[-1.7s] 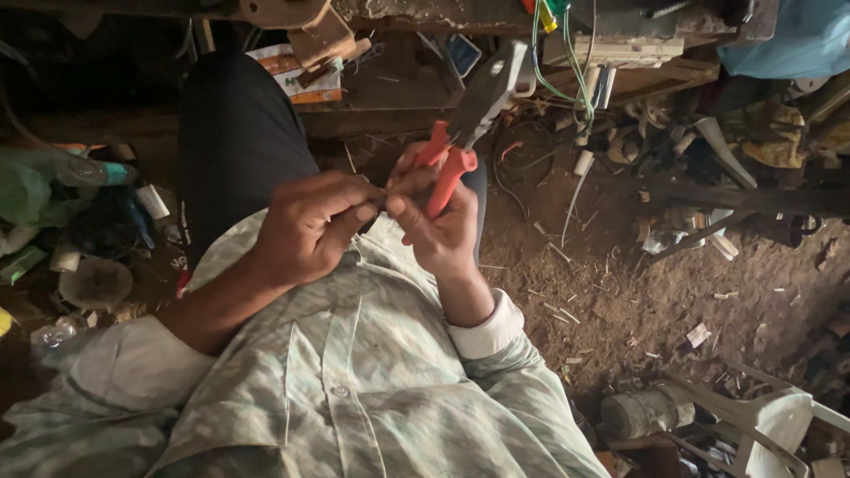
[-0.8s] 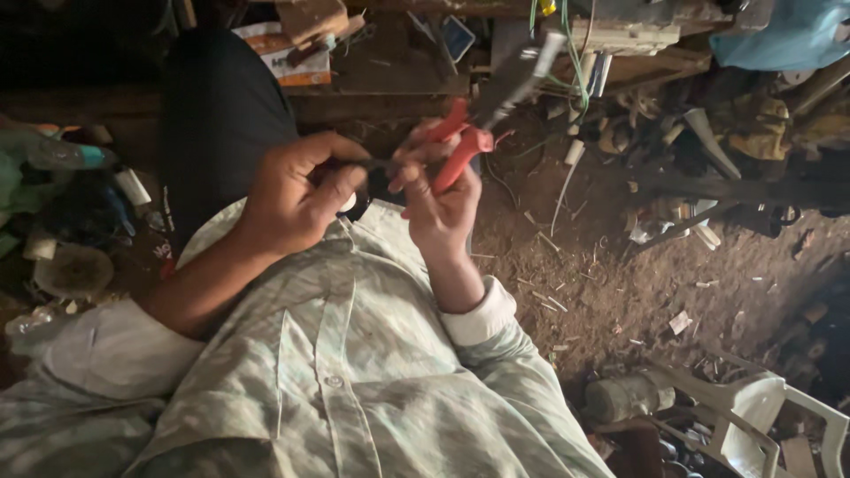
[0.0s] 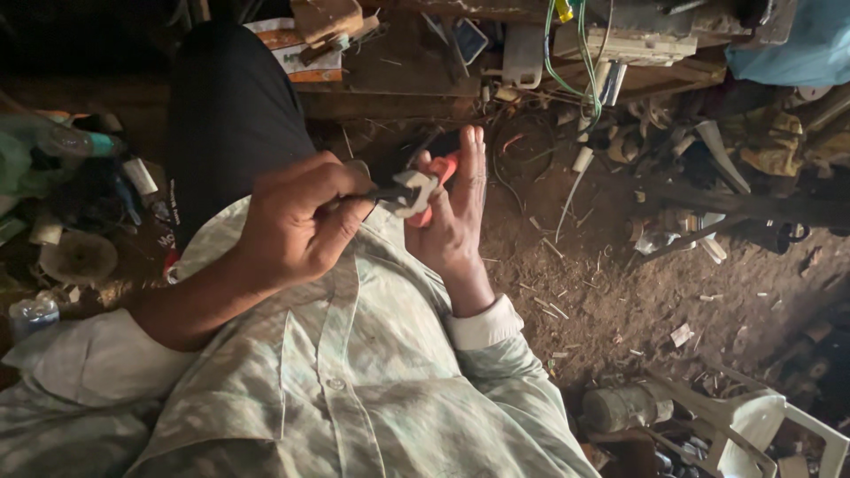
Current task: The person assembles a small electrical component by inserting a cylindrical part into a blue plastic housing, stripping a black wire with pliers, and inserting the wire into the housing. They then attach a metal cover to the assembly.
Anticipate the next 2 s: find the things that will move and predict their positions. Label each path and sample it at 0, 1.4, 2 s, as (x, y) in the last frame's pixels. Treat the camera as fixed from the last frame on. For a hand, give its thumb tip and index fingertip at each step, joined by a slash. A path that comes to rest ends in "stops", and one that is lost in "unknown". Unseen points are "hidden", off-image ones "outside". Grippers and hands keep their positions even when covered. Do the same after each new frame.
red-handled pliers: (422, 189) (604, 38) outside
white cylindrical capacitor with black wire: (359, 186) (330, 177) (322, 165)
left hand: (366, 196)/(366, 192) (328, 176)/(332, 170) (317, 167)/(326, 164)
right hand: (421, 183)/(439, 168) (579, 93)/(597, 64) (564, 34)/outside

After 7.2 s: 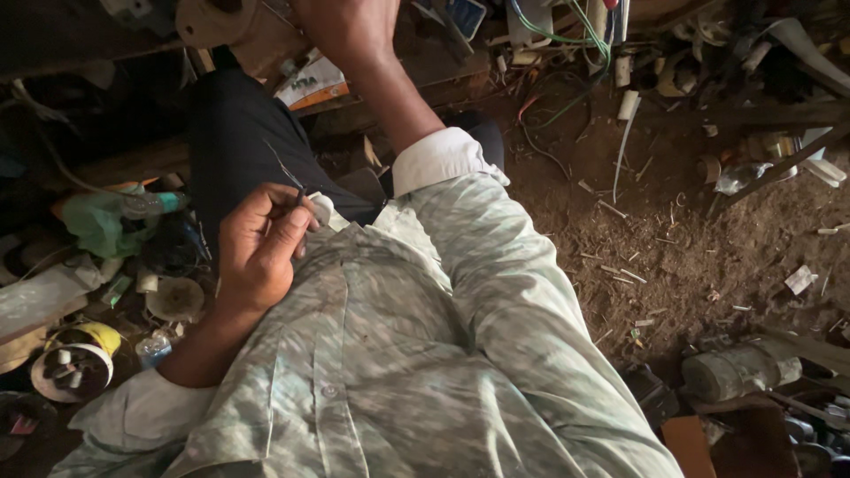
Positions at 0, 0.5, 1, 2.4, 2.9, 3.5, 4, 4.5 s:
white cylindrical capacitor with black wire: (303, 202) (302, 201) (289, 200) (382, 182) (378, 189) (363, 215) (371, 197) (378, 191)

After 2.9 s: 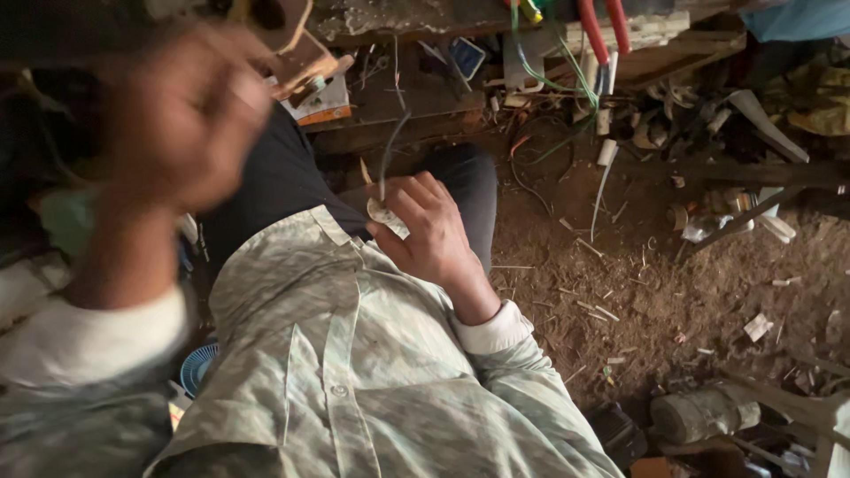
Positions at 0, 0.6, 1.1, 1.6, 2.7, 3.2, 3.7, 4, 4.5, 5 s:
white cylindrical capacitor with black wire: (384, 206) (370, 228) (379, 212) (386, 207) (444, 192) (441, 192) (447, 188) (435, 196) (399, 211) (379, 231)
blue plastic housing: (179, 7) (179, 7) (179, 7) (179, 7) hidden hidden outside (197, 105) (236, 153) (268, 169)
left hand: (250, 83)/(252, 77) (351, 196)/(362, 193) (340, 197)/(341, 189) (321, 194)/(325, 187) (192, 41)/outside unknown
right hand: (371, 225)/(377, 202) (366, 238)/(360, 215) (379, 217)/(384, 213) (397, 219)/(394, 209) (445, 201)/(446, 188) (444, 203)/(444, 190) (447, 202)/(460, 188) (437, 199)/(450, 188) (410, 218)/(420, 211) (396, 237)/(404, 230)

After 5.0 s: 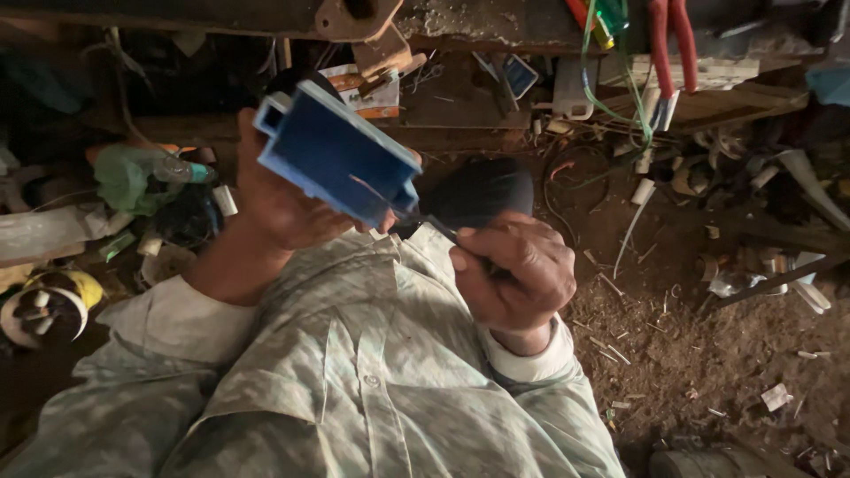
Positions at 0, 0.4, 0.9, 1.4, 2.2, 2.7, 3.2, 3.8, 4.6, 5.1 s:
white cylindrical capacitor with black wire: (444, 231) (412, 216) (392, 210) (394, 202) (387, 191) (373, 184) (366, 181) (373, 181) (373, 178) hidden
blue plastic housing: (340, 154) (355, 167) (362, 171) (364, 172) (362, 155) (362, 159) (374, 168) (378, 172) (389, 175) (401, 162)
left hand: (238, 98)/(370, 121) (248, 125)/(369, 136) (276, 148)/(352, 139) (262, 151)/(356, 153) (296, 162)/(348, 153) (276, 166)/(369, 138) (286, 182)/(377, 159) (301, 190)/(383, 165) (313, 197)/(392, 156) (352, 207)/(384, 147)
right hand: (458, 240)/(470, 234) (412, 228)/(417, 223) (410, 218)/(413, 212) (404, 213)/(411, 210) (398, 206)/(408, 195) (386, 203)/(397, 195) (380, 205)/(390, 194) (381, 197)/(393, 189) (384, 190)/(398, 199) (386, 189)/(395, 181)

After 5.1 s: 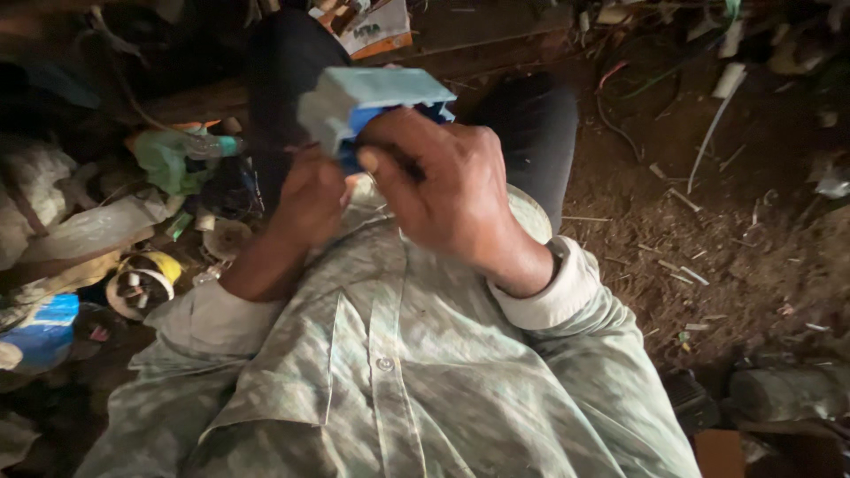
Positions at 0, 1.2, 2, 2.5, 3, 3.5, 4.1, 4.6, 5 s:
white cylindrical capacitor with black wire: hidden (257, 99) (423, 215) (397, 233) (440, 254) (426, 256) (425, 277) (409, 280) (409, 267)
blue plastic housing: (372, 113) (375, 107) (374, 153) (390, 175) (408, 188) (408, 193) (416, 208) (410, 214) (402, 209)
left hand: (334, 175)/(367, 92) (293, 101)/(286, 109) (381, 220)/(327, 99) (408, 246)/(379, 162) (426, 274)/(419, 214) (419, 264)/(415, 203) unknown
right hand: (364, 149)/(374, 137) (387, 164)/(353, 126) (406, 167)/(392, 159) (416, 184)/(398, 170) (425, 215)/(416, 198) (449, 204)/(413, 194) (434, 231)/(419, 218) (435, 234)/(408, 223) (403, 226)/(394, 216)

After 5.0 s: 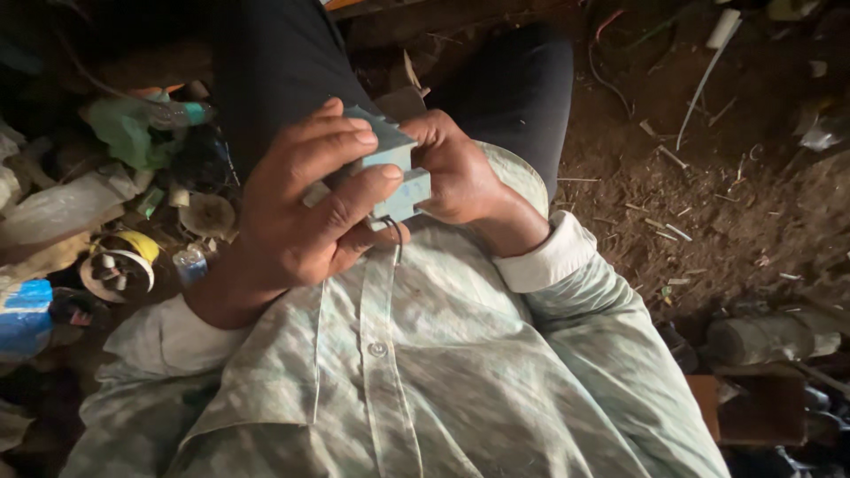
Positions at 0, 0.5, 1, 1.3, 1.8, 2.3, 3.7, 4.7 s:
white cylindrical capacitor with black wire: (397, 236) (370, 212) (379, 229) (361, 236) (408, 128) (352, 121) (384, 155) (375, 134)
blue plastic housing: (385, 173) (379, 173) (388, 182) (376, 179) (343, 161) (344, 182) (241, 140) (289, 94)
left hand: (412, 243)/(395, 173) (395, 230)/(379, 154) (398, 229)/(390, 166) (384, 226)/(390, 199) (358, 188)/(338, 164) (334, 166)/(320, 157) (40, 51)/(111, 47) (299, 138)/(260, 37)
right hand: (388, 193)/(378, 182) (387, 199)/(368, 186) (396, 204)/(377, 190) (389, 210)/(356, 189) (383, 164)/(382, 124) (337, 202)/(359, 151) (381, 192)/(388, 121) (377, 150)/(389, 129)

